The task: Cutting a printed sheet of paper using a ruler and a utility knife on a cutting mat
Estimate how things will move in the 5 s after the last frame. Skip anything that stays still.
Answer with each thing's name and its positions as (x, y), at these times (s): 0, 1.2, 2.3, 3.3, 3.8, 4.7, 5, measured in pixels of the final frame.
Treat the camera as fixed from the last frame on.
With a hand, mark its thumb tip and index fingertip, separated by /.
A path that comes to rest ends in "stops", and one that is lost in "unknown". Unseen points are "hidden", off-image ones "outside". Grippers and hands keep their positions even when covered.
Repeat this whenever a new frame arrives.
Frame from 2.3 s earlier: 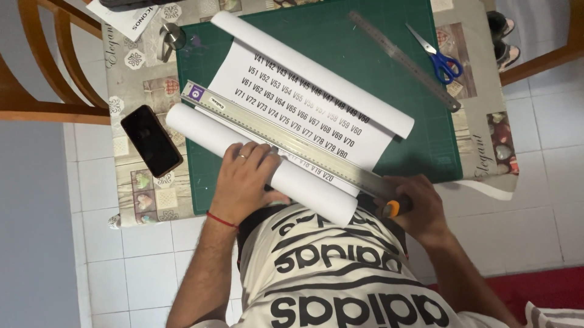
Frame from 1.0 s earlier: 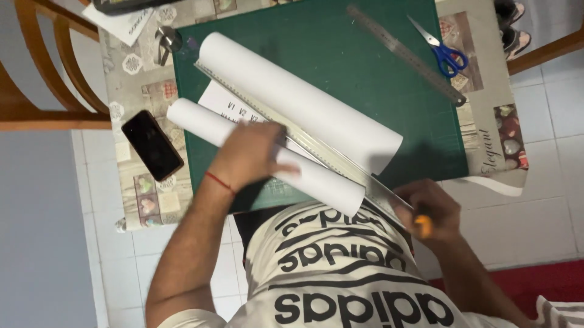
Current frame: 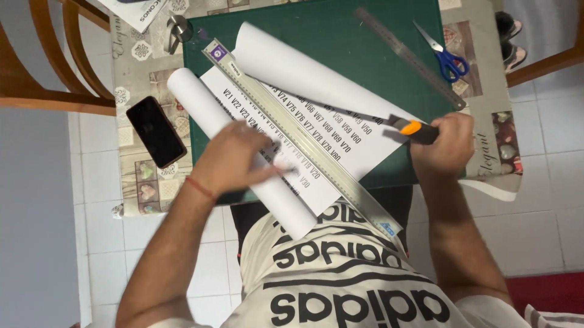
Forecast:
orange and black utility knife: (415, 131) (334, 165) (345, 171) (349, 179) (351, 180) (364, 193) (363, 190)
white sheet printed with V numbers: (315, 111) (302, 105) (298, 104) (298, 101) (298, 101) (290, 111) (291, 109)
roll of white printed paper: (245, 153) (240, 160) (237, 164) (239, 162) (237, 161) stops
left hand: (287, 168)/(271, 147) (259, 131)/(230, 62) (263, 122)/(228, 69) (268, 121)/(228, 72) (267, 121)/(227, 72) (265, 123)/(227, 71) (269, 113)/(227, 70)
right hand: (423, 115)/(432, 127) (346, 173)/(351, 171) (346, 179)/(350, 169) (342, 179)/(354, 173) (342, 178)/(355, 173) (358, 197)/(359, 183) (358, 197)/(359, 178)

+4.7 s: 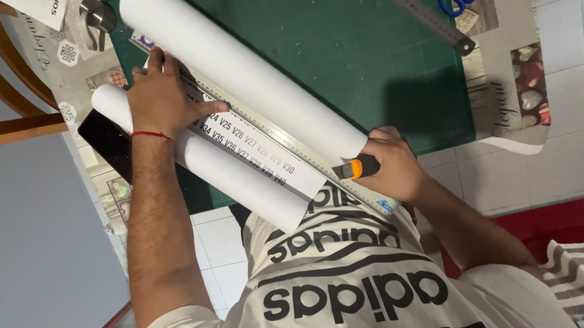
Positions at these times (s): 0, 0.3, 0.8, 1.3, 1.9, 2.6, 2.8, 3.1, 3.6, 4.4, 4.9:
orange and black utility knife: (358, 169) (357, 165) (358, 165) (358, 165) (357, 167) (367, 195) (293, 139) (258, 98) (185, 30) (173, 33) (184, 44)
long aluminium ruler with purple label: (265, 126) (259, 120) (261, 118) (263, 119) (263, 119) (255, 117) (264, 116) (263, 112) (265, 110) stops
white sheet printed with V numbers: (254, 87) (254, 84) (260, 86) (263, 84) (262, 86) (263, 86) (261, 75) (260, 66) (273, 47) (266, 34) (281, 36)
roll of white printed paper: (206, 158) (203, 158) (204, 157) (205, 154) (204, 155) (207, 155) (210, 152) (213, 148) (223, 135) stops
left hand: (228, 108)/(167, 51) (228, 96)/(166, 50) (235, 75)/(169, 57) (235, 73)/(169, 54) (233, 74)/(168, 55) (242, 78)/(168, 51) (244, 81)/(164, 47) (246, 107)/(162, 45) (258, 104)/(207, 69) (267, 116)/(201, 61) (267, 116)/(201, 59)
right hand: (352, 174)/(350, 158) (352, 174)/(350, 152) (354, 173)/(352, 153) (354, 174)/(351, 155) (352, 175)/(351, 156) (333, 197)/(344, 192) (286, 162)/(280, 141) (257, 114)/(257, 82) (202, 45)/(181, 13) (188, 44)/(169, 18) (203, 56)/(185, 28)

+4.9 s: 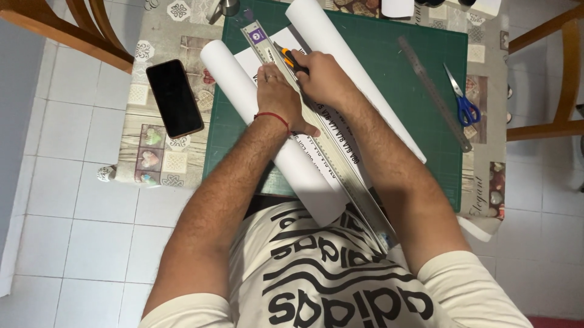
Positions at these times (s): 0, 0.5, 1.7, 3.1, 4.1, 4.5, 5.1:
orange and black utility knife: (289, 59) (307, 84) (334, 128) (366, 181) (392, 217) (398, 223) (404, 227)
long aluminium ruler with purple label: (318, 131) (319, 133) (318, 133) (315, 134) (319, 134) (323, 139) (318, 114)
white sheet printed with V numbers: (360, 89) (355, 81) (346, 98) (341, 102) (355, 95) stops
left hand: (319, 138)/(286, 76) (320, 138)/(284, 80) (318, 139)/(282, 90) (318, 140)/(280, 91) (321, 137)/(281, 96) (318, 134)/(285, 90) (289, 149)/(301, 140)
right hand: (300, 74)/(294, 50) (316, 97)/(309, 73) (343, 142)/(337, 116) (378, 199)/(369, 173) (408, 240)/(397, 211) (389, 236)/(397, 224) (375, 243)/(396, 222)

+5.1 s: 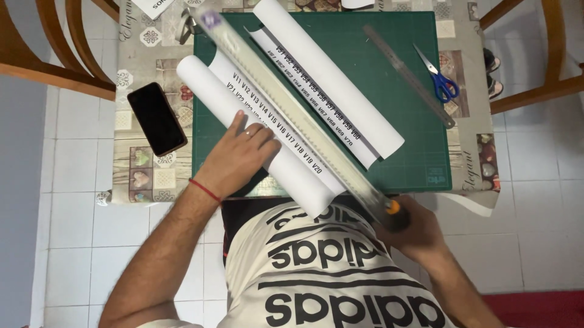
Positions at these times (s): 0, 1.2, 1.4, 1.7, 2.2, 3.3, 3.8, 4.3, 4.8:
orange and black utility knife: (394, 211) (482, 190) (480, 188) (479, 194) (474, 193) (435, 202) (425, 195) (382, 205) (379, 204)
long aluminium ruler with purple label: (294, 114) (450, 75) (445, 66) (442, 59) (430, 61) (393, 100) (385, 97) (330, 110) (325, 108)
white sheet printed with V numbers: (327, 86) (327, 86) (327, 86) (327, 86) (327, 86) (289, 137) (288, 123) (281, 115) (279, 114)
roll of white printed paper: (258, 135) (142, 28) outside outside outside (247, 6) stops
left hand: (267, 151)/(277, 141) (165, 22)/outside outside outside outside (339, 161)/(323, 142) (333, 166)/(316, 98) (320, 147)/(295, 91) (307, 128)/(293, 88)
right hand: (367, 231)/(386, 207) (432, 189)/(463, 184) (433, 189)/(457, 183) (432, 194)/(456, 184) (430, 193)/(457, 187) (398, 207)/(426, 168) (385, 204)/(413, 168) (362, 218)/(378, 187) (364, 215)/(377, 186)

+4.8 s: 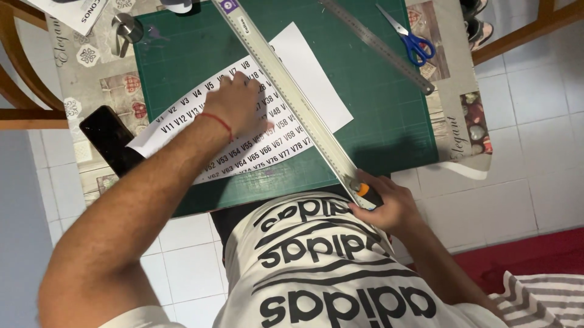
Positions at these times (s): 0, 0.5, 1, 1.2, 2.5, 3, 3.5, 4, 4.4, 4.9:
orange and black utility knife: (365, 191) (362, 186) (364, 185) (365, 185) (398, 195) (399, 197) (376, 188) (371, 184) (379, 181) (383, 181)
long aluminium ruler with purple label: (293, 98) (293, 101) (294, 105) (295, 104) (312, 117) (305, 128) (293, 123) (286, 117) (283, 121) (280, 121)
white sheet printed with V numbers: (245, 114) (251, 119) (251, 121) (252, 120) (249, 128) (247, 129) (251, 125) (253, 123) (248, 125) (247, 123)
left hand: (276, 124)/(254, 83) (289, 89)/(267, 53) (287, 88)/(267, 52) (287, 88)/(267, 52) (278, 135)/(222, 109) (293, 144)/(241, 103) (283, 142)/(236, 105) (263, 98)/(227, 68) (259, 93)/(221, 59) (259, 91)/(223, 55)
right hand: (352, 205)/(361, 173) (348, 197)/(353, 172) (352, 191)/(353, 175) (352, 190)/(354, 175) (368, 198)/(373, 189) (371, 201)/(375, 199) (358, 196)/(365, 189) (361, 190)/(363, 177) (360, 189)/(366, 179) (363, 194)/(360, 183)

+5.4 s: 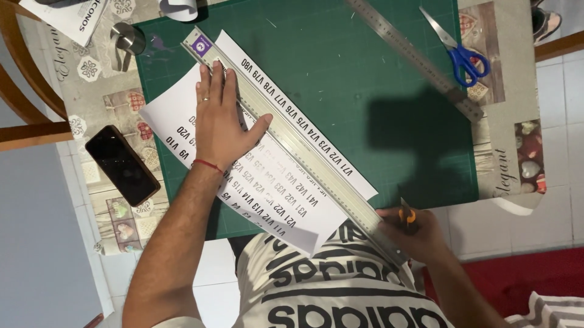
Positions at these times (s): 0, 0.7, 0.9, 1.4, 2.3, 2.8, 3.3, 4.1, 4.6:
orange and black utility knife: (407, 217) (405, 218) (405, 217) (407, 213) (407, 211) (410, 213) (405, 221) (482, 132) (484, 119)
long aluminium ruler with purple label: (294, 143) (292, 145) (290, 142) (289, 141) (290, 139) (292, 140) (292, 139) (349, 108) (349, 108)
thin steel ruler: (415, 56) (415, 56) (415, 56) (415, 56) (415, 56) (415, 56) (415, 56) (415, 56) (385, 83)
left hand: (271, 116)/(232, 71) (268, 115)/(231, 70) (269, 114)/(231, 69) (270, 114)/(232, 69) (271, 113)/(232, 69) (269, 114)/(231, 69) (275, 115)/(227, 67) (280, 127)/(237, 71) (278, 126)/(234, 73)
right hand: (380, 227)/(377, 214) (382, 229)/(378, 215) (381, 228)/(378, 213) (382, 228)/(380, 213) (382, 226)/(379, 213) (393, 225)/(394, 206) (390, 236)/(396, 218) (457, 142)/(473, 133) (440, 147)/(447, 138)

